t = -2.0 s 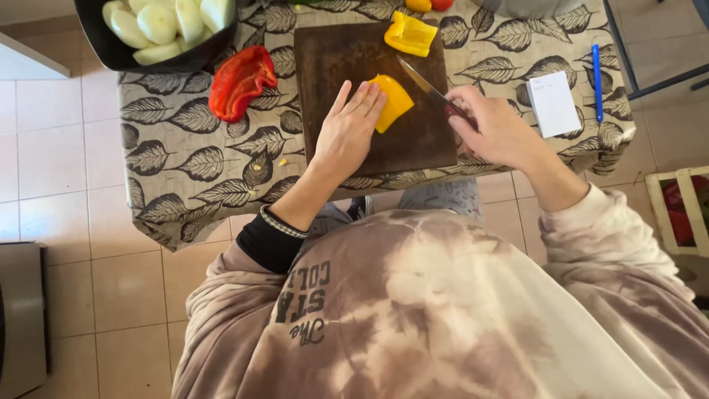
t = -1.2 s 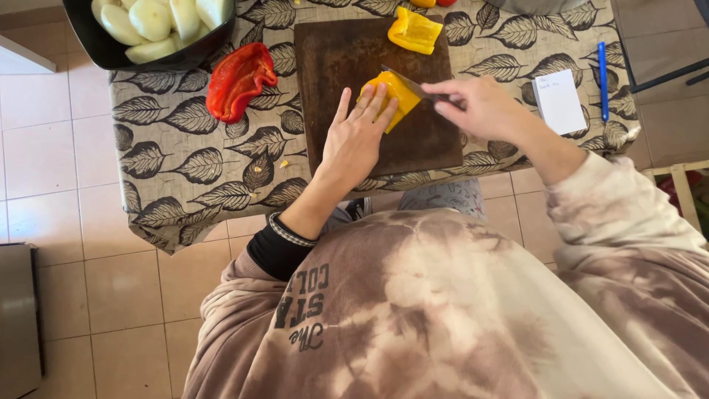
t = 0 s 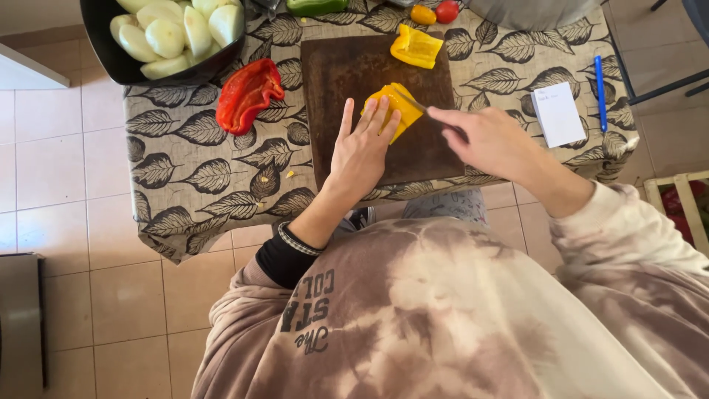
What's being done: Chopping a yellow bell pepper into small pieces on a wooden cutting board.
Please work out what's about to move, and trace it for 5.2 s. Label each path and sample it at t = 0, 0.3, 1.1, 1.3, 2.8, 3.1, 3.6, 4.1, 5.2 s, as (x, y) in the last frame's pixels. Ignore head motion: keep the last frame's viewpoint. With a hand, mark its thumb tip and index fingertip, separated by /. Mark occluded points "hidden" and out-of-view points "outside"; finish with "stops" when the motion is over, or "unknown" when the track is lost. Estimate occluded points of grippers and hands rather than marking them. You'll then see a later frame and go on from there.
small kitchen knife: (425, 111) (412, 105) (402, 105) (437, 133) (414, 122) (422, 123) (396, 107) (443, 136) (409, 121)
left hand: (376, 142)/(394, 110) (378, 142)/(396, 109) (379, 141)/(396, 108) (380, 142)/(396, 110) (376, 139)/(388, 129) (374, 138)/(386, 135) (371, 137)/(381, 136) (372, 136)/(385, 132) (376, 134)/(386, 129)
right hand: (446, 134)/(429, 111) (427, 123)/(411, 103) (423, 127)/(408, 107) (460, 161)/(441, 136) (441, 148)/(419, 124) (449, 147)/(431, 126) (420, 133)/(398, 109) (469, 160)/(447, 138) (436, 145)/(411, 122)

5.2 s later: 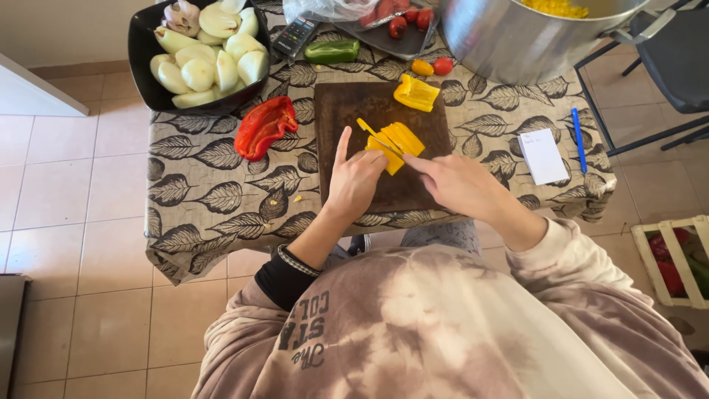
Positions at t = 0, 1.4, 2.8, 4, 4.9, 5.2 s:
small kitchen knife: (403, 156) (385, 156) (423, 186) (392, 172) (444, 180) (456, 181)
flat yellow bell pepper piece: (393, 146) (393, 145) (389, 152) (389, 151) (381, 155) (381, 157)
left hand: (372, 166)/(382, 163) (371, 165)/(382, 163) (365, 168)/(377, 171) (366, 171)/(375, 170) (359, 162)/(361, 159) (343, 132)/(351, 133)
right hand: (427, 179)/(405, 157) (407, 179)/(389, 157) (451, 207)/(428, 187) (412, 194)/(391, 170) (463, 209)/(449, 177) (469, 206)/(460, 177)

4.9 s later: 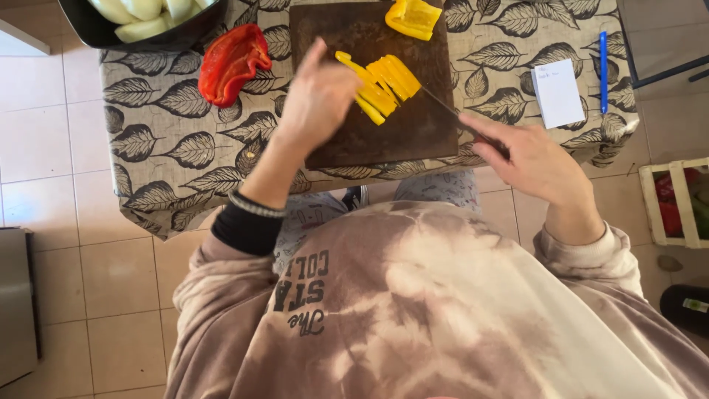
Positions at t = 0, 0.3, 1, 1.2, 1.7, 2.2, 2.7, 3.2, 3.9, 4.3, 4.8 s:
small kitchen knife: (458, 114) (470, 116) (472, 112) (475, 113) (445, 96) (423, 82) (409, 87) (405, 80) (416, 79) (402, 76) (410, 80)
flat yellow bell pepper piece: (384, 86) (384, 89) (392, 96) (389, 97) (390, 65) (391, 69) (386, 74) (389, 72) (389, 67) (393, 70) (389, 65)
left hand: (360, 95)/(362, 91) (340, 58)/(350, 59) (357, 114)/(416, 66) (365, 106)/(390, 81) (376, 73)/(373, 49) (393, 101)/(386, 43) (383, 96)/(374, 53) (386, 84)/(371, 62) (387, 83)/(366, 44) (380, 84)/(374, 67) (377, 82)/(372, 66)
right hand: (477, 148)/(463, 111) (483, 145)/(475, 110) (483, 139)/(476, 105) (487, 139)/(479, 105) (452, 119)/(444, 87) (433, 115)/(429, 80) (424, 124)/(416, 88) (421, 120)/(412, 82) (433, 119)/(423, 83) (420, 115)/(407, 79) (428, 119)/(416, 82)

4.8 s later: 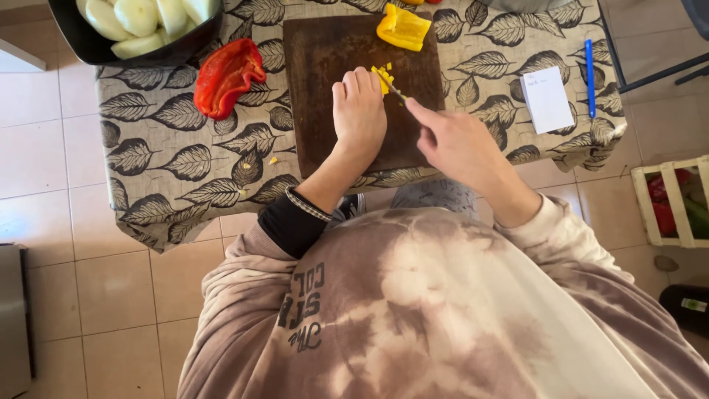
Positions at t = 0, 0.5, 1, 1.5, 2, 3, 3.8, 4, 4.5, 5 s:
small kitchen knife: (403, 98) (404, 110) (396, 99) (406, 99) (406, 102) (383, 97) (387, 107) (375, 98) (373, 96) (388, 110)
left hand: (370, 97)/(365, 83) (371, 97)/(363, 82) (374, 104)/(358, 90) (378, 105)/(363, 89) (377, 104)/(362, 90) (372, 104)/(364, 90) (371, 114)/(352, 94) (369, 112)/(353, 96) (371, 113)/(358, 98) (375, 115)/(359, 103)
right hand: (423, 135)/(410, 100) (426, 146)/(409, 113) (417, 137)/(402, 102) (429, 136)/(413, 100) (430, 139)/(412, 104) (403, 129)/(387, 98) (410, 143)/(393, 109) (396, 133)/(380, 101) (393, 129)/(376, 99) (411, 148)/(392, 112)

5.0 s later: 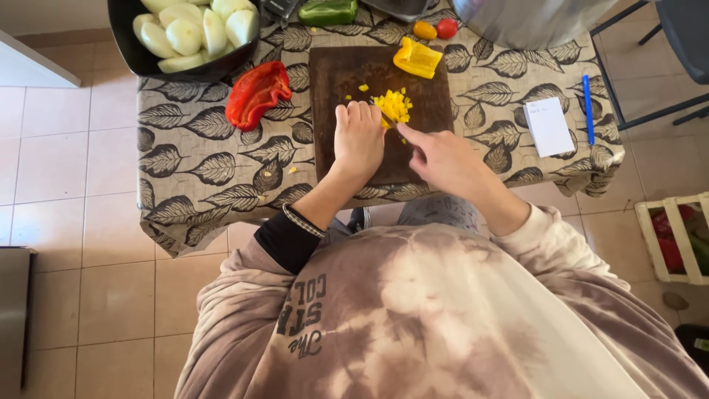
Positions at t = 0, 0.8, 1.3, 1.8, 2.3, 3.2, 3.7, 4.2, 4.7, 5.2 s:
small kitchen knife: (394, 123) (401, 128) (391, 130) (377, 125) (389, 133) (376, 125) (379, 126) (376, 133) (389, 143) (411, 155)
flat yellow bell pepper piece: (391, 109) (378, 116) (378, 120) (381, 113) (380, 115) (386, 117) (386, 117) (385, 119) (388, 122) (393, 122)
left hand: (381, 130)/(367, 118) (380, 148)/(358, 106) (376, 142)/(359, 112) (374, 139)/(370, 134) (372, 140)/(364, 130) (377, 143)/(370, 138) (375, 143)/(372, 138) (373, 142)/(371, 139) (377, 145)/(370, 144) (375, 143)/(375, 139)
right hand: (414, 158)/(398, 125) (422, 163)/(406, 127) (411, 165)/(397, 131) (398, 160)/(385, 127) (413, 166)/(396, 134) (398, 155)/(383, 128) (402, 155)/(386, 127) (400, 165)/(384, 134) (414, 175)/(394, 143) (437, 184)/(416, 154)

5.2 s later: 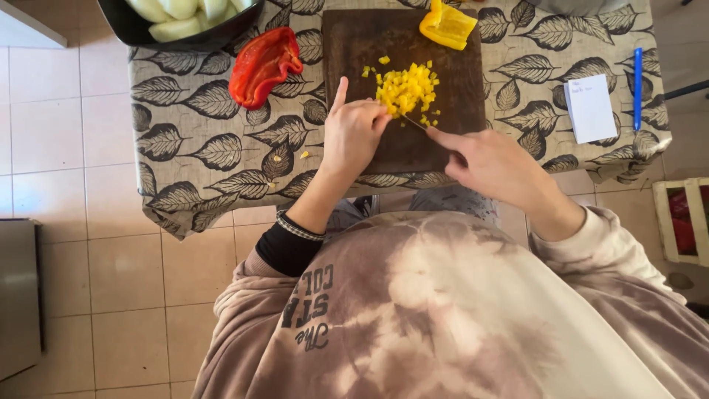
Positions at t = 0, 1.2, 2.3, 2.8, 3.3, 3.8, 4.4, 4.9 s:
small kitchen knife: (424, 129) (407, 106) (399, 102) (398, 104) (390, 104) (395, 101) (437, 117) (447, 103)
left hand: (385, 114)/(385, 110) (391, 107)/(388, 106) (384, 104)/(381, 106) (386, 105)/(380, 104) (381, 110)/(380, 107) (377, 106)/(377, 104) (359, 117)/(367, 102) (383, 128)/(376, 127)
right hand: (451, 162)/(429, 128) (432, 141)/(412, 106) (423, 138)/(405, 98) (425, 143)/(404, 104) (415, 140)/(393, 103) (422, 132)/(398, 98) (472, 149)/(444, 118) (472, 133)/(455, 101)

